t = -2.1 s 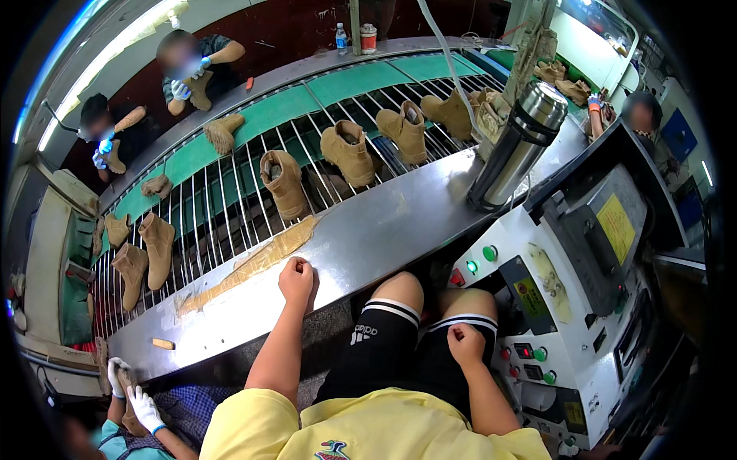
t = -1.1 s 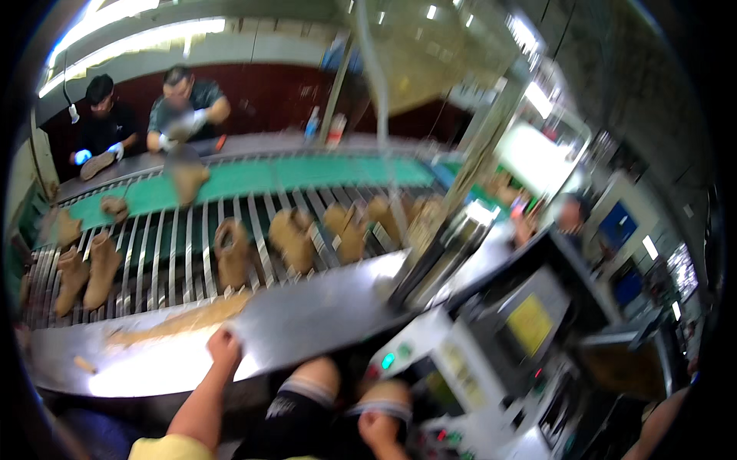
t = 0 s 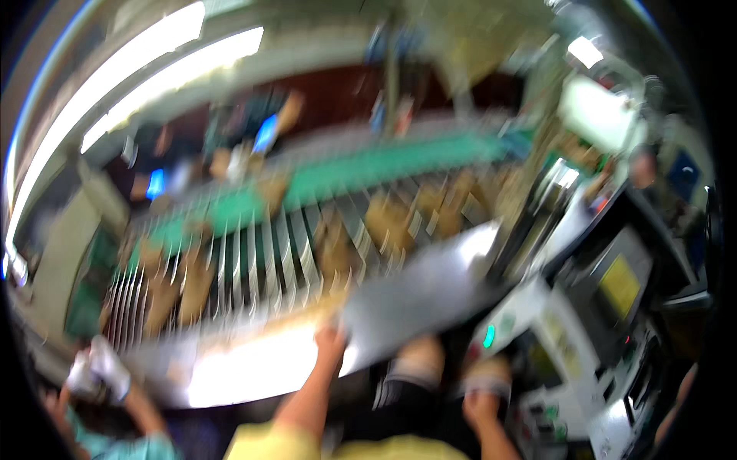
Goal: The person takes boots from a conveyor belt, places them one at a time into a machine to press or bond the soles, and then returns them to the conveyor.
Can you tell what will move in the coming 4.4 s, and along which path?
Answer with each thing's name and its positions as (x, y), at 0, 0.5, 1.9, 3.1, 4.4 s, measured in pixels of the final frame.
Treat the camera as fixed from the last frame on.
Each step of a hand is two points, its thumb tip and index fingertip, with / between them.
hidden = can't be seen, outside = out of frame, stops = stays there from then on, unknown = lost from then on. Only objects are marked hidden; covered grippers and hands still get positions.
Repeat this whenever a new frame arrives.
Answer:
tan suede boot: hidden hidden (605, 292) (312, 294) (317, 257)
tan suede boot: (273, 190) (273, 190) (273, 190) (273, 190) (287, 179)
left hand: (339, 306)/(339, 307) (346, 322)/(346, 322) (337, 323)/(336, 326) (296, 308)/(295, 295) (300, 192)/(274, 192)
right hand: (472, 367)/(473, 370) (470, 388)/(472, 389) (606, 279)/(623, 277) (446, 390)/(448, 378) (404, 316)/(403, 314)

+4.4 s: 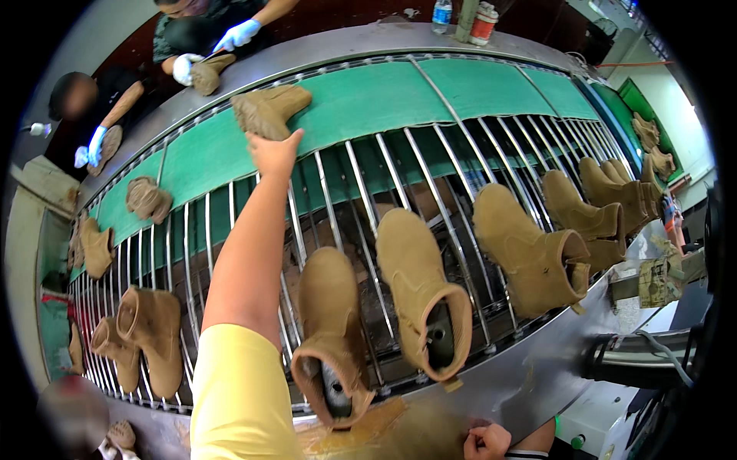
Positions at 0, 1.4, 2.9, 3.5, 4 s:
tan suede boot: (268, 112) outside hidden hidden (644, 393)
left hand: (297, 133)/(246, 133) outside outside (424, 448)/(429, 447) (377, 445)/(379, 443)
right hand: (475, 432)/(475, 433) outside unknown

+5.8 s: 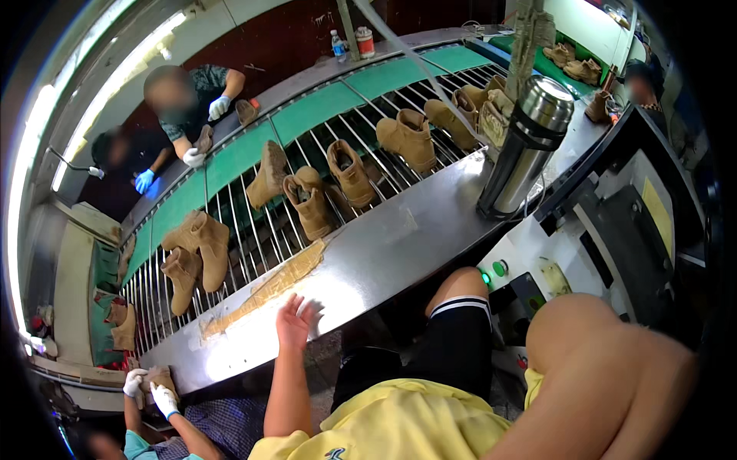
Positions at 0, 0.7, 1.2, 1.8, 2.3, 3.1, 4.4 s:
tan suede boot: (268, 175) (275, 181) (267, 178) (270, 191) (274, 190) (418, 329) (651, 334)
tan suede boot: (212, 250) (212, 250) (222, 180) (217, 188) stops
left hand: (283, 306)/(293, 296) (259, 194)/(255, 206) (223, 154)/(225, 167) (252, 200)/(248, 209) (260, 178)/(260, 181) (352, 348)/(363, 334) (346, 271)/(346, 278)

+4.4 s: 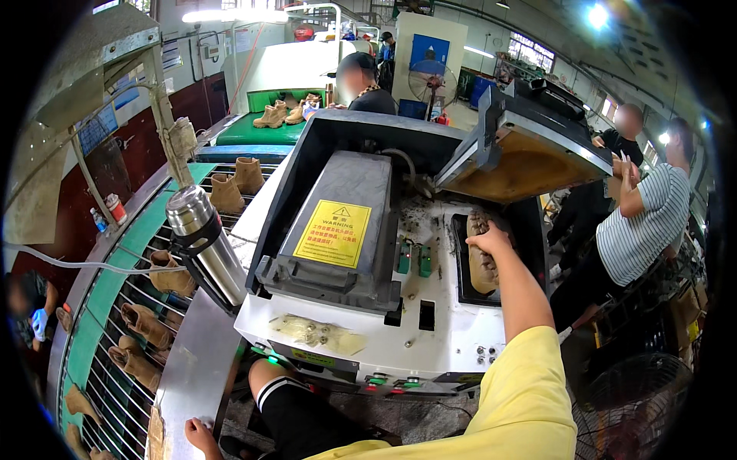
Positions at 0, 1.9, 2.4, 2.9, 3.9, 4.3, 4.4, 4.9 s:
left hand: (190, 418)/(196, 423) outside outside outside outside outside stops

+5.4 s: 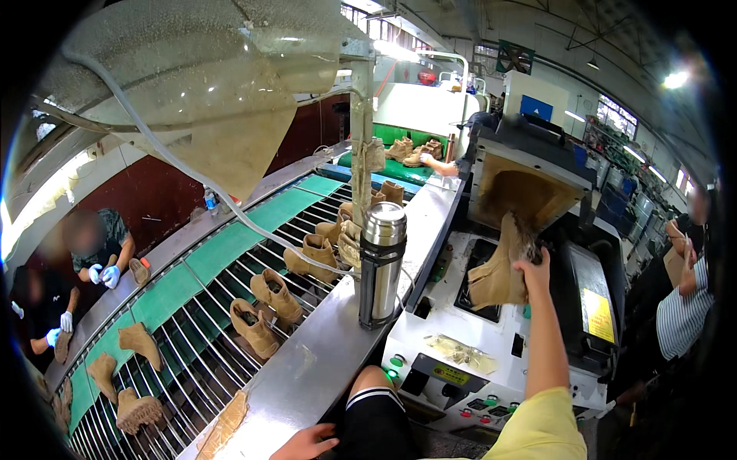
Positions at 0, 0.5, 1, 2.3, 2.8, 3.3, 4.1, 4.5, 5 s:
tan suede boot: (503, 267) (304, 378) (193, 369) (212, 352) stops
tan suede boot: (138, 411) (138, 411) (138, 411) (185, 445) (326, 424) (373, 444) (414, 373) (501, 268) (479, 271)
left hand: (335, 440)/(331, 427) (277, 415)/(293, 391) (202, 372)/(191, 369) outside/(188, 448) (264, 437)/(293, 424) (327, 393)/(332, 388) (378, 402)/(379, 395) (293, 400)/(295, 402) (293, 405)/(294, 407)
right hand: (515, 266)/(537, 250) (348, 416)/(355, 374) (358, 407)/(357, 403) (312, 403)/(304, 402) (379, 384)/(350, 386) (393, 423)/(360, 436) (426, 388)/(448, 337) (505, 271)/(531, 246) (476, 268)/(503, 256)

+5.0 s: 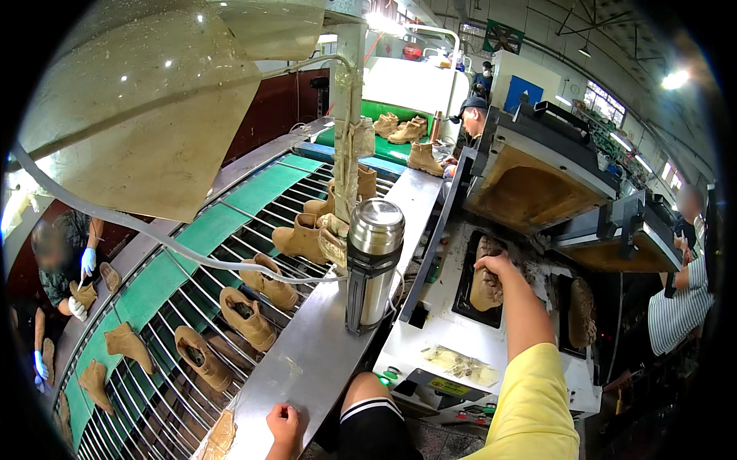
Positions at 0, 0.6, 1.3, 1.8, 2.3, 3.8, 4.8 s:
tan suede boot: (580, 313) (585, 310) (584, 303) (494, 356) (269, 406) (189, 394) (189, 394)
tan suede boot: (487, 274) (495, 298) (495, 298) hidden hidden hidden hidden
tan suede boot: (96, 384) (96, 384) (96, 384) (96, 384) (96, 384) (95, 381) outside
left hand: (290, 409)/(290, 410) (343, 383)/(357, 382) (289, 408)/(304, 403) (378, 426)/(383, 409) (261, 441)/(264, 407) (117, 388)/(107, 397) (316, 432)/(327, 437)
right hand: (479, 264)/(506, 251) (556, 321)/(577, 306) (580, 322)/(605, 305) (450, 422)/(452, 413) (333, 444)/(329, 423) (327, 389)/(331, 388) (360, 436)/(346, 418)

